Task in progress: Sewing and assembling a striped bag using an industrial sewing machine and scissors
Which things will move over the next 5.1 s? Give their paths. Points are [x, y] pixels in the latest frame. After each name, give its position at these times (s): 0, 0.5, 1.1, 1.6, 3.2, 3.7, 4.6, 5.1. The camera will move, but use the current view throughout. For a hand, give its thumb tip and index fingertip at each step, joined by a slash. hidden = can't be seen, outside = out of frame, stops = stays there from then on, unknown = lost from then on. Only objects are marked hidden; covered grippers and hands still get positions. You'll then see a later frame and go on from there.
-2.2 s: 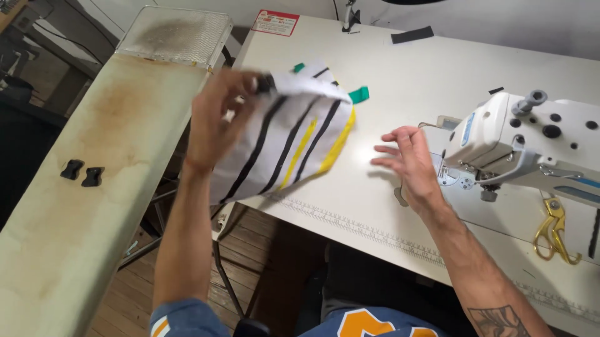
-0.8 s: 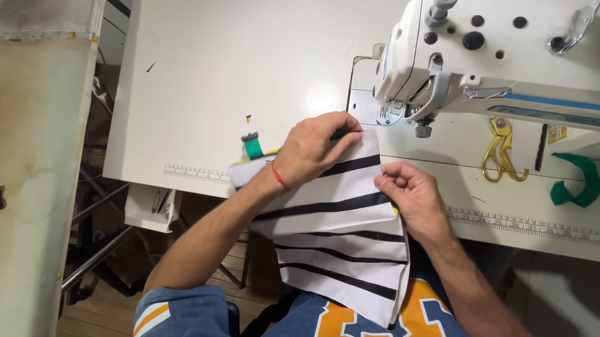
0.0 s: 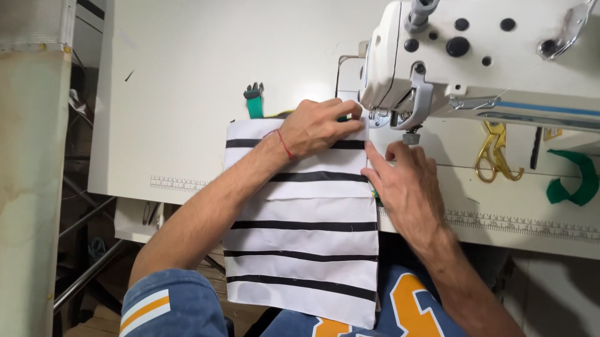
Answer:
left hand: [357, 124]/[355, 127] [363, 120]/[361, 116] [361, 141]/[362, 110] [365, 144]/[366, 119] [363, 155]/[371, 124] [359, 158]/[370, 132] stops
right hand: [363, 168]/[370, 147] [366, 157]/[374, 134] [369, 153]/[374, 122] [381, 159]/[397, 131] [405, 130]/[409, 115] [552, 183]/[574, 165] [565, 201]/outside [375, 173]/[364, 161]

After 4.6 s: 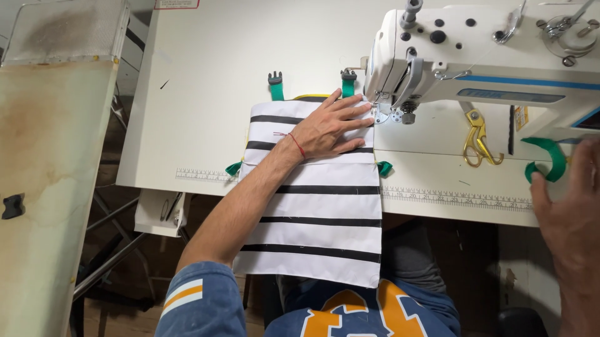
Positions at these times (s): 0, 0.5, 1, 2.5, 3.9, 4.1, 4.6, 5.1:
white bag with black stripes: [311, 178] [313, 177] [313, 173] [317, 147] [320, 150] [319, 149] [318, 151] [312, 145]
left hand: [364, 143]/[372, 123] [366, 143]/[370, 123] [368, 146]/[373, 116] [367, 118]/[371, 92] [353, 104]/[343, 105] [350, 100]/[338, 105] [363, 100]/[355, 97] [349, 78]/[341, 81]
right hand: [539, 173]/[572, 144] [380, 157]/[370, 147] [387, 159]/[370, 142] [394, 144]/[378, 122] [383, 137]/[368, 125] [389, 137]/[369, 125] [396, 140]/[369, 124] [483, 159]/[485, 147]

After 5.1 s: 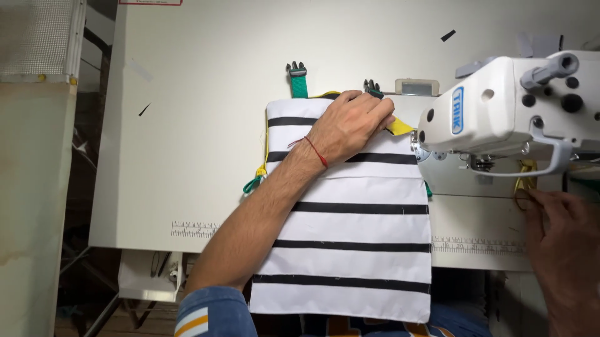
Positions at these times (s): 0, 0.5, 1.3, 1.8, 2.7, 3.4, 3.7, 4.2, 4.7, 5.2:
gold-handled scissors: [526, 183] [525, 190] [526, 245] [420, 240] [413, 191] [424, 184] [439, 213] [432, 170] [417, 170] [419, 173]
left hand: [393, 116]/[381, 117] [394, 135]/[387, 135] [387, 117]/[386, 122] [395, 122]/[386, 123] [385, 117]/[389, 122] [386, 128]/[390, 132] [384, 112]/[382, 124] [394, 109]/[391, 113] [390, 121]/[390, 108] [383, 132]/[379, 140]
right hand: [533, 204]/[535, 189] [531, 216]/[541, 183] [515, 280]/[535, 240] [455, 259]/[401, 243] [444, 202]/[393, 215] [453, 194]/[406, 209] [447, 230]/[432, 239] [444, 189]/[429, 200] [424, 178]/[407, 195] [426, 180]/[411, 195]

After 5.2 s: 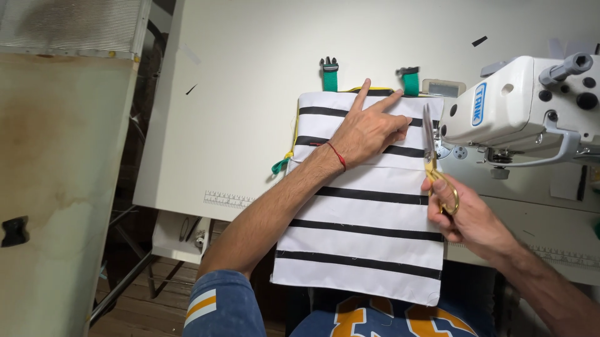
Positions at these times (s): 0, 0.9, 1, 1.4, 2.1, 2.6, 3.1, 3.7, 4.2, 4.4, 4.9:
white bag with black stripes: [366, 183] [370, 191] [373, 192] [392, 181] [368, 176] [362, 180] [362, 179] [367, 174] [368, 168] [367, 165] [369, 160]
gold-handled scissors: [432, 171] [540, 182] [552, 192] stops
left hand: [401, 130]/[396, 137] [434, 327]/[465, 260] [430, 309]/[453, 268] [442, 297]/[447, 263] [429, 190]/[434, 175] [407, 195]/[431, 176] [406, 194]/[431, 174] [427, 209]/[436, 170] [430, 201]/[438, 162] [426, 198]/[435, 160] [432, 192]/[436, 154]
right hand: [438, 177]/[423, 192] [524, 213]/[522, 200] [487, 213]/[484, 189] [449, 180]/[459, 165] [432, 189]/[434, 181] [434, 194]/[448, 177] [442, 200]/[433, 180] [445, 195]/[435, 176] [447, 189]/[437, 169] [448, 188]/[435, 169] [447, 180]/[438, 163]

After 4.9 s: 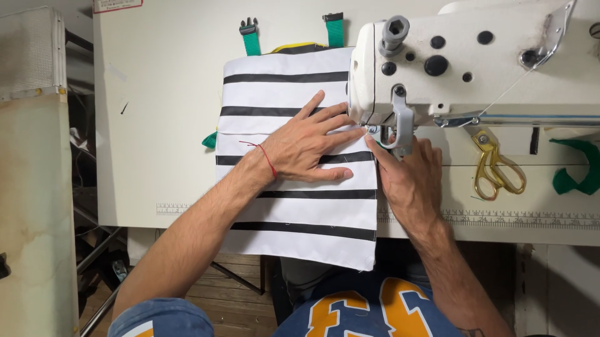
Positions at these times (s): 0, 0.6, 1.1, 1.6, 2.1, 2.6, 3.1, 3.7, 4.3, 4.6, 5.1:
white bag with black stripes: [295, 150] [291, 142] [291, 111] [290, 97] [286, 95] [280, 97] [281, 101] [281, 104] [281, 86] [289, 73] [288, 67]
left hand: [355, 176]/[364, 132] [379, 243]/[386, 169] [326, 214]/[336, 190] [296, 154]/[318, 146] [340, 169]/[352, 151] [352, 147]/[357, 133] [356, 147]/[360, 138] [357, 144]/[359, 133] [346, 139]/[352, 130] [345, 136]/[353, 128] [340, 127]/[357, 121]
right hand: [384, 156]/[369, 141] [375, 155]/[373, 138] [374, 148]/[380, 135] [369, 164]/[371, 158] [369, 160]/[375, 153] [378, 157]/[373, 146] [380, 155]/[375, 144] [379, 155]/[375, 143] [377, 150]/[376, 147] [376, 150]/[371, 139] [380, 153]/[370, 137]

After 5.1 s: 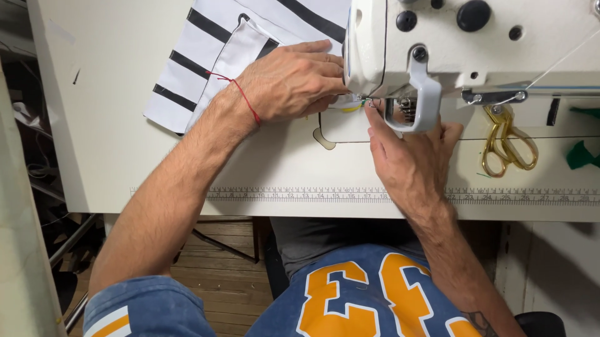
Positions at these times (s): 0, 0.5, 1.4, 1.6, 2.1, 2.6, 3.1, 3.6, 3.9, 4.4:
white bag with black stripes: [267, 23] [264, 24] [253, 60] [265, 74] [280, 76] [266, 62] [261, 55] [266, 52] [266, 54] [263, 58]
left hand: [332, 98]/[351, 90] [331, 96]/[349, 87] [230, 130]/[215, 112] [246, 130]/[243, 95] [242, 151]/[221, 131] [226, 137]/[224, 125] [220, 140]/[231, 132] [223, 136]/[235, 127] [225, 139]/[236, 129] [228, 145]/[229, 137]
right hand: [377, 128]/[367, 110] [374, 129]/[372, 103] [354, 170]/[349, 131] [340, 145]/[344, 111] [353, 128]/[343, 107] [403, 139]/[410, 119] [416, 99]/[419, 76] [409, 105]/[421, 96] [400, 100]/[421, 103] [369, 160]/[373, 128]

